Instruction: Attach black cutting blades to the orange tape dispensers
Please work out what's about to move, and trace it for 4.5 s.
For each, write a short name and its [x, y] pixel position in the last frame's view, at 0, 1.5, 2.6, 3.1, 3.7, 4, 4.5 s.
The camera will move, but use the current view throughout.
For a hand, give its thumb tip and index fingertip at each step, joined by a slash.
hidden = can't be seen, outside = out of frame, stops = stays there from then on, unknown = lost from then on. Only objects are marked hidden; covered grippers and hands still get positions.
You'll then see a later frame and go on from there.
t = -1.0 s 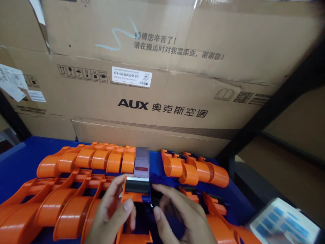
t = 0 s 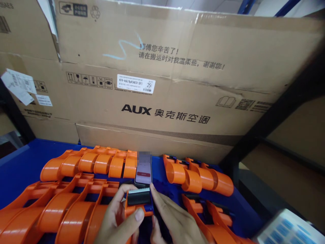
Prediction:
orange tape dispenser: [137, 216] [136, 218] [140, 223] [137, 218] [134, 214] [137, 216] [144, 220]
black roller: [138, 199] [137, 206] [142, 213] [149, 205] hidden hidden hidden
serrated metal blade: [139, 190] [138, 197] [142, 203] [138, 196] [134, 194] [139, 198] [148, 202]
left hand: [143, 203]/[140, 194] [134, 199]/[137, 207] [143, 207]/[144, 210] [134, 199]/[141, 199] [128, 197]/[138, 199] [135, 198]/[138, 193] [140, 203]/[140, 194]

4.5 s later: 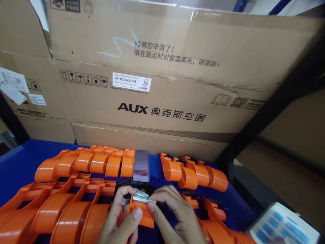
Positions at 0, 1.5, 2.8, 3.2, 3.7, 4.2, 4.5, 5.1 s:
orange tape dispenser: [140, 217] [161, 211] [155, 171] stops
orange tape dispenser: [171, 168] [171, 168] [171, 168] [173, 166] [168, 222] [126, 240] [131, 237] [126, 242]
blue plastic flap: hidden hidden hidden hidden hidden [140, 225] [141, 228] [146, 229]
blue side cap: hidden hidden hidden hidden hidden [148, 198] [149, 206] [152, 199]
left hand: [136, 201]/[137, 192] [113, 191]/[124, 173] [126, 189]/[136, 188] [131, 193]/[136, 187] [134, 198]/[142, 183] [131, 198]/[139, 186] [135, 203]/[135, 184] [130, 202]/[134, 184]
right hand: [152, 201]/[150, 207] [159, 228]/[148, 193] [175, 182]/[163, 155] [178, 176]/[167, 153] [173, 216]/[154, 178] [157, 202]/[151, 194] [147, 213]/[148, 220] [152, 213]/[147, 211]

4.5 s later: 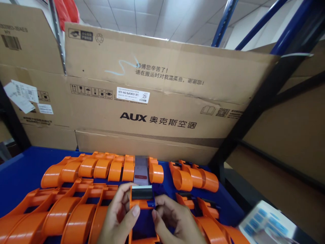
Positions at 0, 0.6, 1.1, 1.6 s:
orange tape dispenser: [141, 218] [137, 224] [132, 226] [140, 223]
blue side cap: [151, 202] [153, 197] [149, 206] [155, 222]
black roller: [142, 194] [141, 193] [140, 196] [145, 209]
serrated metal blade: [142, 187] [143, 186] [141, 189] [147, 201]
left hand: [140, 199]/[138, 184] [135, 200]/[137, 185] [132, 199]/[135, 185] [137, 214]/[140, 193]
right hand: [150, 210]/[150, 216] [153, 210]/[149, 209] [182, 202]/[175, 200] [175, 207]/[169, 203]

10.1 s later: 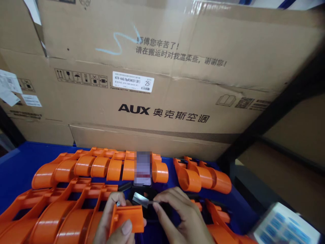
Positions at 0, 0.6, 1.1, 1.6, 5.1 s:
orange tape dispenser: hidden hidden [187, 179] [176, 171] [174, 175]

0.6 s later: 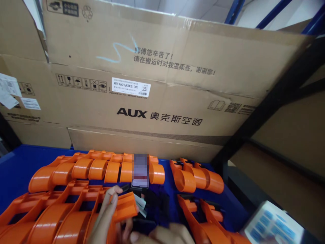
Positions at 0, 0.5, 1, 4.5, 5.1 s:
orange tape dispenser: hidden [179, 176] [171, 171] [169, 175] [169, 175]

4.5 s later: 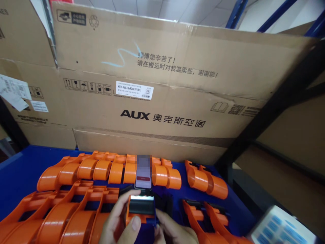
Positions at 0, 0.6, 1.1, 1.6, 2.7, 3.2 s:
orange tape dispenser: hidden hidden [106, 231] [133, 229] [130, 230] [130, 232]

